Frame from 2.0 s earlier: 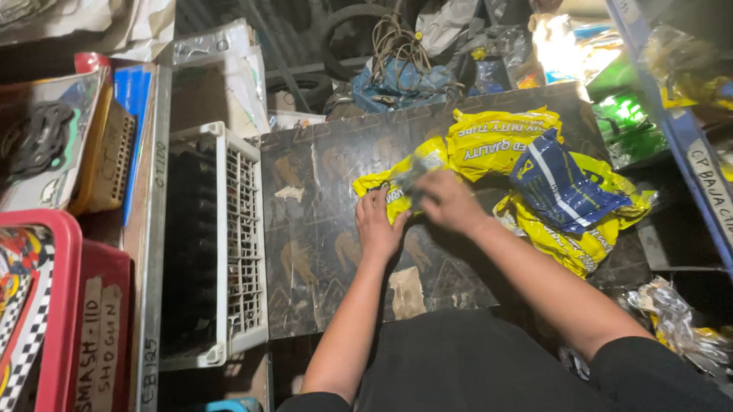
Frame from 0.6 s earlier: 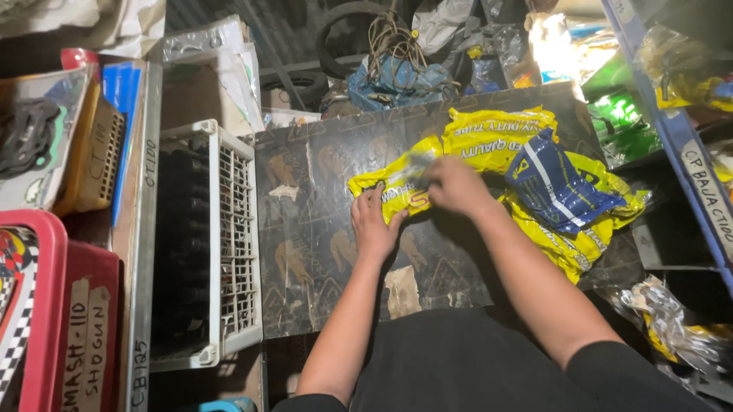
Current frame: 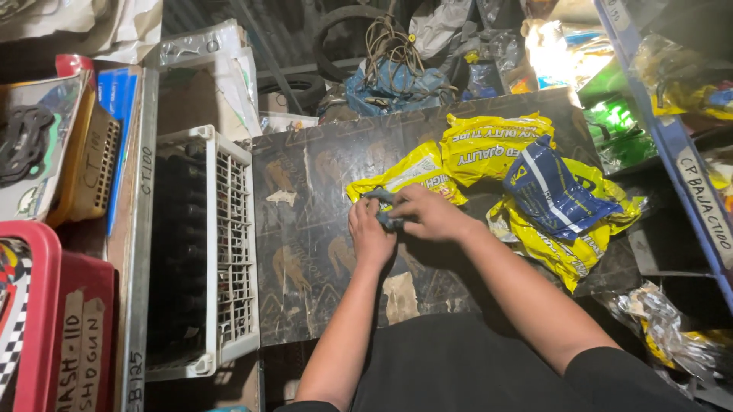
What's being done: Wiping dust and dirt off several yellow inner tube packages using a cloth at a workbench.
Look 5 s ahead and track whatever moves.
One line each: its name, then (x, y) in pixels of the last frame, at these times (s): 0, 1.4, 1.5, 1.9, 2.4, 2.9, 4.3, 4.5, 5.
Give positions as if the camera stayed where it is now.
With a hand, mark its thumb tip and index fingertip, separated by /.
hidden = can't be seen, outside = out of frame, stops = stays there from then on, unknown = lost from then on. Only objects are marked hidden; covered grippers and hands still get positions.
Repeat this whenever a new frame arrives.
grey wiping cloth: (386, 208) (408, 179) (424, 167) (398, 192) (425, 169) (410, 182) (397, 190) (425, 167) (415, 173)
right hand: (406, 226)/(393, 218) (417, 196)/(411, 188) (428, 185)/(428, 175) (414, 206)/(407, 186) (429, 189)/(425, 177) (418, 205)/(415, 200) (412, 208)/(408, 199) (430, 188)/(430, 176) (417, 187)/(414, 180)

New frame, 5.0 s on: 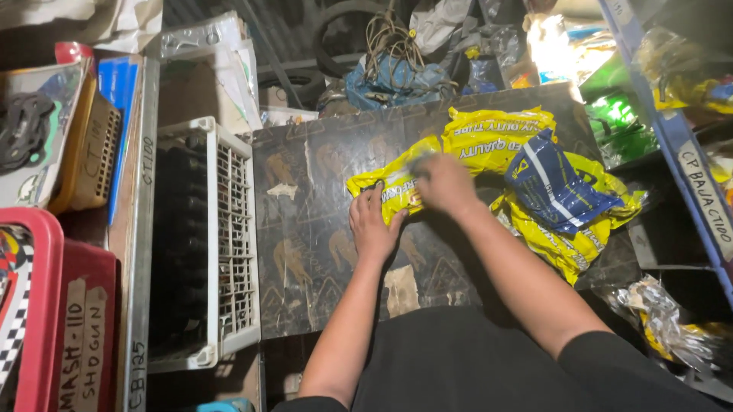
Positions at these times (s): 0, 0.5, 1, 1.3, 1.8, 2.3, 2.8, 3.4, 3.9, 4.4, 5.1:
grey wiping cloth: (419, 167) (394, 177) (404, 185) (395, 194) (425, 165) (418, 170) (398, 192) (383, 194) (420, 166) (397, 196) (409, 179)
right hand: (421, 181)/(417, 174) (408, 188)/(401, 184) (418, 204)/(413, 194) (411, 207)/(401, 197) (430, 181)/(428, 171) (426, 188)/(422, 182) (410, 207)/(407, 198) (398, 209)/(390, 196) (420, 182)/(426, 170) (412, 211)/(403, 201) (420, 200)/(416, 193)

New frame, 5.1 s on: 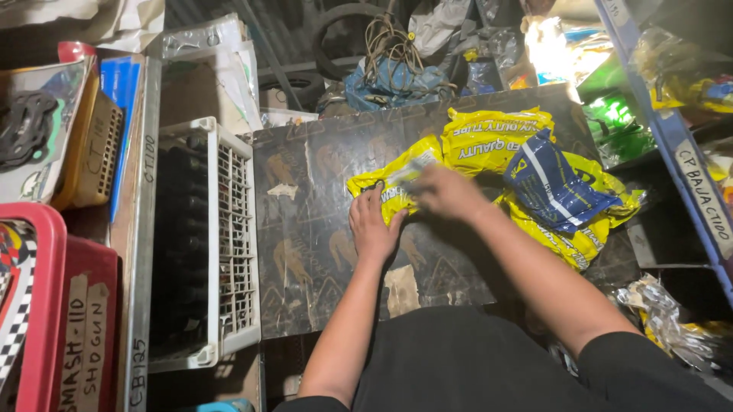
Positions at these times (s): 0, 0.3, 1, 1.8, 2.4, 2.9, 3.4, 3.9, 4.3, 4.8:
small yellow inner tube package: (399, 177) (399, 178) (398, 179) (409, 199) (407, 199) (407, 199) (408, 200) (406, 198) (406, 198) (409, 204)
grey wiping cloth: (410, 180) (412, 189) (421, 168) (428, 183) (425, 204) (415, 172) (425, 169) (438, 218) (418, 199) (398, 169)
left hand: (406, 213)/(381, 186) (404, 213)/(380, 185) (406, 212)/(381, 185) (408, 196)/(397, 177) (406, 206)/(398, 183) (407, 205)/(396, 182) (405, 204)/(394, 183) (404, 205)/(394, 184) (404, 208)/(397, 183) (407, 209)/(398, 188)
right hand: (422, 201)/(417, 194) (422, 205)/(413, 197) (429, 188)/(427, 180) (424, 187)/(434, 174) (429, 217)/(435, 212) (419, 188)/(421, 179) (428, 174)/(433, 161) (442, 217)/(440, 210) (417, 206)/(420, 197) (410, 182)/(404, 171)

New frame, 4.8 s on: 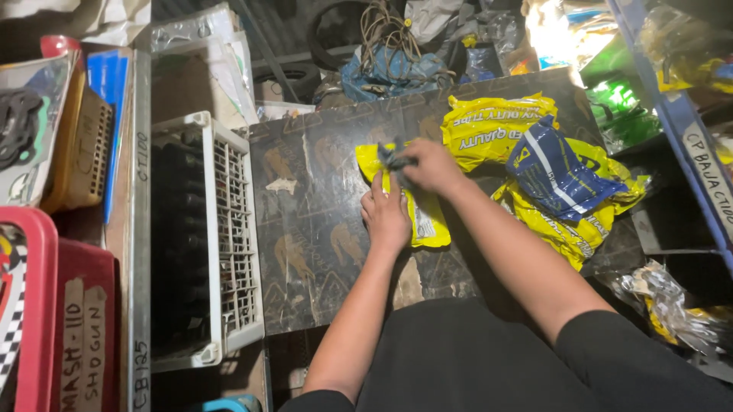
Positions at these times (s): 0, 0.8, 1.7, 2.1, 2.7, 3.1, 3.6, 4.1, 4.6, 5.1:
grey wiping cloth: (394, 159) (380, 160) (400, 162) (403, 169) (411, 183) (425, 199) (375, 176) (388, 152) (382, 158) (400, 184)
left hand: (404, 200)/(395, 179) (406, 203)/(393, 191) stops
right hand: (407, 172)/(401, 161) (389, 162)/(384, 152) (409, 168)/(404, 155) (408, 177)/(406, 163) (412, 187)/(418, 180) (415, 196)/(425, 190) (386, 176)/(375, 171) (402, 154)/(395, 153) (392, 166)/(382, 153) (407, 191)/(403, 186)

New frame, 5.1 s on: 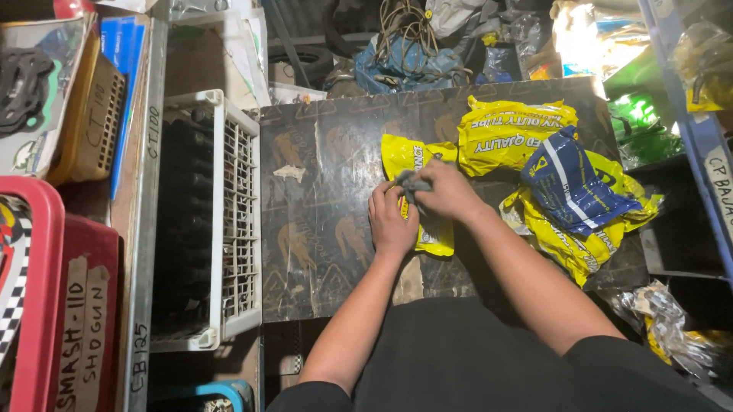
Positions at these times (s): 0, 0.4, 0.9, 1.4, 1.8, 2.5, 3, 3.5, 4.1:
small yellow inner tube package: (420, 195) (421, 194) (422, 192) (422, 195) (424, 198) (417, 200) (421, 196) (401, 173) (407, 174)
grey wiping cloth: (412, 184) (421, 163) (410, 184) (423, 184) (413, 148) (404, 145) (412, 153) (422, 149) (425, 151)
left hand: (412, 206)/(402, 191) (413, 204)/(406, 194) (412, 205)/(403, 195) (413, 208)/(402, 188) (420, 209)/(402, 176) (416, 210)/(400, 178) (422, 210)/(394, 193) (408, 201)/(407, 192) (404, 197)/(392, 174)
right hand: (419, 192)/(415, 186) (427, 172)/(425, 160) (422, 190)/(411, 177) (429, 188)/(424, 174) (431, 157)/(418, 145) (411, 157)/(416, 153) (428, 156)/(417, 149) (436, 154)/(417, 127) (437, 158)/(423, 135)

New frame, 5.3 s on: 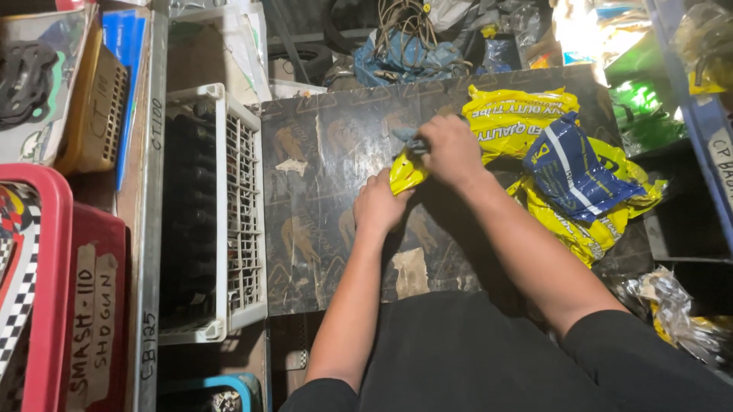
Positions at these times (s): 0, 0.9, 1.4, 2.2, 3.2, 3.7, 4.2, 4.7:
grey wiping cloth: (411, 141) (412, 144) (404, 158) (410, 149) (393, 182) (410, 157) (413, 164) (396, 188)
left hand: (408, 195)/(388, 175) (408, 195)/(390, 180) (398, 198)/(392, 187) (399, 197)/(392, 190) (400, 206)/(387, 193) (400, 200)/(392, 173) (416, 206)/(408, 182) (404, 212)/(391, 199)
right hand: (427, 159)/(424, 141) (430, 164)/(421, 139) (424, 172)/(413, 151) (425, 166)/(418, 144) (411, 194)/(400, 178) (429, 174)/(415, 153) (423, 175)/(416, 157) (412, 200)/(398, 184)

